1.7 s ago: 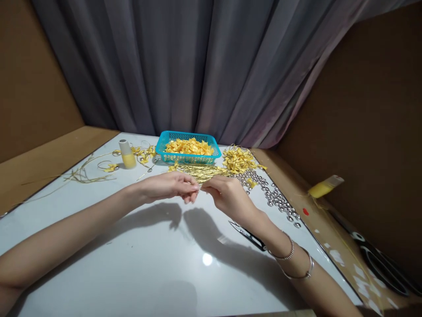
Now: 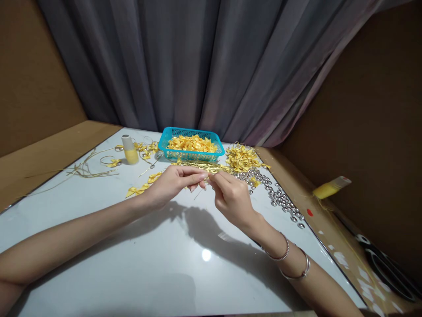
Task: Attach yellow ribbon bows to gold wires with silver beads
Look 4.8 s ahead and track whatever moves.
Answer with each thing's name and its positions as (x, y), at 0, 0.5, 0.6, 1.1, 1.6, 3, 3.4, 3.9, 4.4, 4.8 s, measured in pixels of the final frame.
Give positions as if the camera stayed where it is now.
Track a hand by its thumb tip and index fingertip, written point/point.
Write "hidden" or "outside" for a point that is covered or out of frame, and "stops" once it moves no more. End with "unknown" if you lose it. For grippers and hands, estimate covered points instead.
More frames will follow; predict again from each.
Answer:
thin needle with yellow thread: (208, 177) (209, 179) (209, 180) (209, 184) stops
left hand: (207, 176)/(209, 182) (207, 179)/(212, 182) (206, 180)/(211, 183) (203, 188)/(208, 189) (210, 185)/(210, 190) (209, 188)/(210, 196) (211, 191)/(210, 195) (210, 189)/(209, 195) (210, 185)/(209, 190) (208, 186)/(207, 194)
right hand: (216, 180)/(210, 189) (218, 186)/(214, 193) (217, 186)/(214, 193) (209, 184)/(218, 195) (212, 184)/(209, 186) (216, 188)/(210, 196) (218, 189)/(211, 198) (212, 191)/(207, 196) (209, 190)/(210, 201) (210, 191)/(214, 203)

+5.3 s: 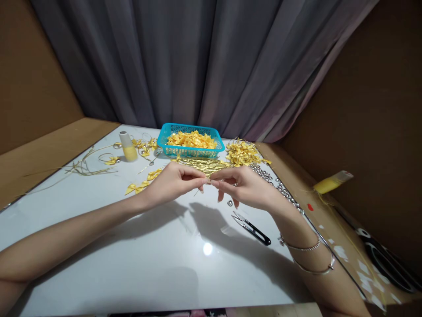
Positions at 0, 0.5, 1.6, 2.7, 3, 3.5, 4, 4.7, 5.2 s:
left hand: (209, 180)/(206, 188) (208, 178)/(207, 187) (207, 176)/(205, 185) (205, 174)/(202, 186) (205, 175)/(204, 183) (204, 181)/(208, 175) (207, 185)/(207, 184) (205, 186)/(207, 182) (202, 186)/(204, 186)

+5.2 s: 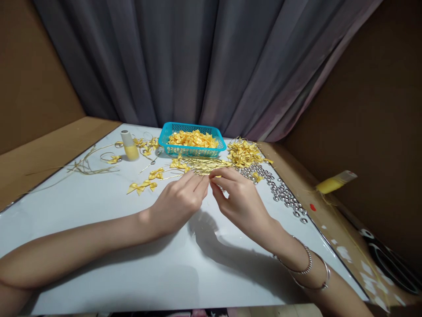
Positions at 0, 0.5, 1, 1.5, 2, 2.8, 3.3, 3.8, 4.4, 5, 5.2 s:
thin needle with yellow thread: (210, 178) (209, 178) (208, 178) (207, 180) (209, 180) (213, 186) (214, 187) (214, 188) (215, 188) (217, 187) (218, 188)
left hand: (204, 185)/(205, 185) (204, 186)/(205, 187) (202, 186)/(203, 188) (202, 190)/(203, 192) (208, 186)/(209, 191) (214, 187)/(212, 194) (216, 189)/(213, 195) stops
right hand: (214, 182)/(207, 187) (214, 182)/(207, 189) (214, 183)/(206, 191) (212, 185)/(205, 191) (214, 183)/(206, 188) (219, 186)/(211, 195) (221, 186)/(214, 194) (218, 186)/(214, 194) (219, 188)/(213, 197) (230, 184)/(222, 181) (231, 188)/(223, 188)

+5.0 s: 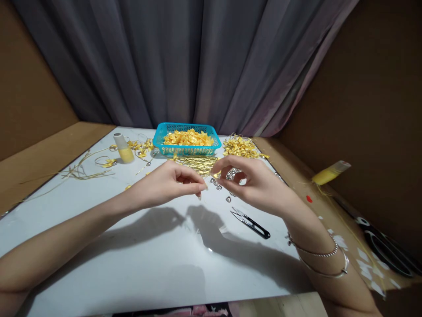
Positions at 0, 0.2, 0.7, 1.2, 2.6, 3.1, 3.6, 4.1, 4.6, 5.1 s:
right hand: (221, 180)/(213, 178) (222, 183)/(214, 184) (214, 184)/(212, 193) (215, 187)/(211, 195) (217, 189)/(211, 196) (221, 192)/(210, 199) (218, 190)/(212, 201) (221, 187)/(215, 197) (222, 189)/(216, 198) (224, 189)/(218, 198)

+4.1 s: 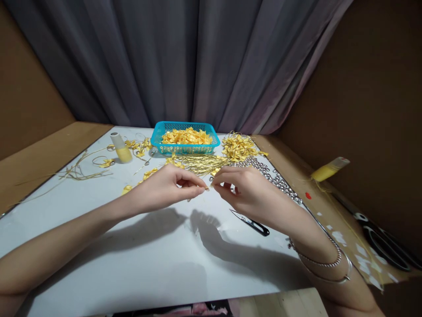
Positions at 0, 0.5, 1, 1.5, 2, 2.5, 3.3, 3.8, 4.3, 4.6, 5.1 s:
thin needle with yellow thread: (210, 187) (212, 187) (212, 186) (211, 187) (210, 186) (212, 189) (236, 192) (209, 192) (187, 216) (184, 206) (175, 207)
left hand: (204, 190)/(208, 192) (204, 188)/(211, 189) (201, 189)/(209, 187) (202, 188)/(208, 188) (205, 189)/(210, 191) (204, 191)/(210, 198) (178, 203)/(183, 198) unknown
right hand: (220, 186)/(214, 196) (220, 188)/(215, 198) (223, 188)/(217, 198) (214, 190)/(210, 192) (221, 187)/(216, 196) (228, 193)/(225, 203) (248, 193)/(242, 202) (211, 194)/(212, 196) (190, 213)/(192, 215) (184, 202)/(191, 207) (165, 204)/(181, 205)

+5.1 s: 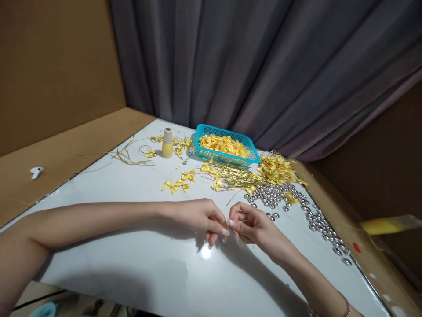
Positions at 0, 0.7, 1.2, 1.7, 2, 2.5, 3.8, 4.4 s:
yellow ribbon bow: (170, 187) (170, 187) (170, 187) (172, 186) (175, 193) (230, 230) (243, 242) (243, 237)
thin needle with yellow thread: (228, 224) (223, 231) (229, 218) (228, 208) (233, 212) (233, 240) (245, 238) (245, 231)
left hand: (224, 233)/(223, 244) (227, 235)/(219, 238) (186, 182)/(190, 180) (169, 187)/(169, 185) (177, 196)/(171, 194) (226, 234)/(223, 232) (239, 247)/(242, 243) (242, 235)/(238, 243)
right hand: (225, 220)/(233, 224) (221, 232)/(231, 243) (233, 214)/(231, 228) (236, 206)/(229, 208) (238, 205)/(238, 212) (233, 245)/(230, 249) (246, 241)/(245, 244) (245, 231)/(243, 237)

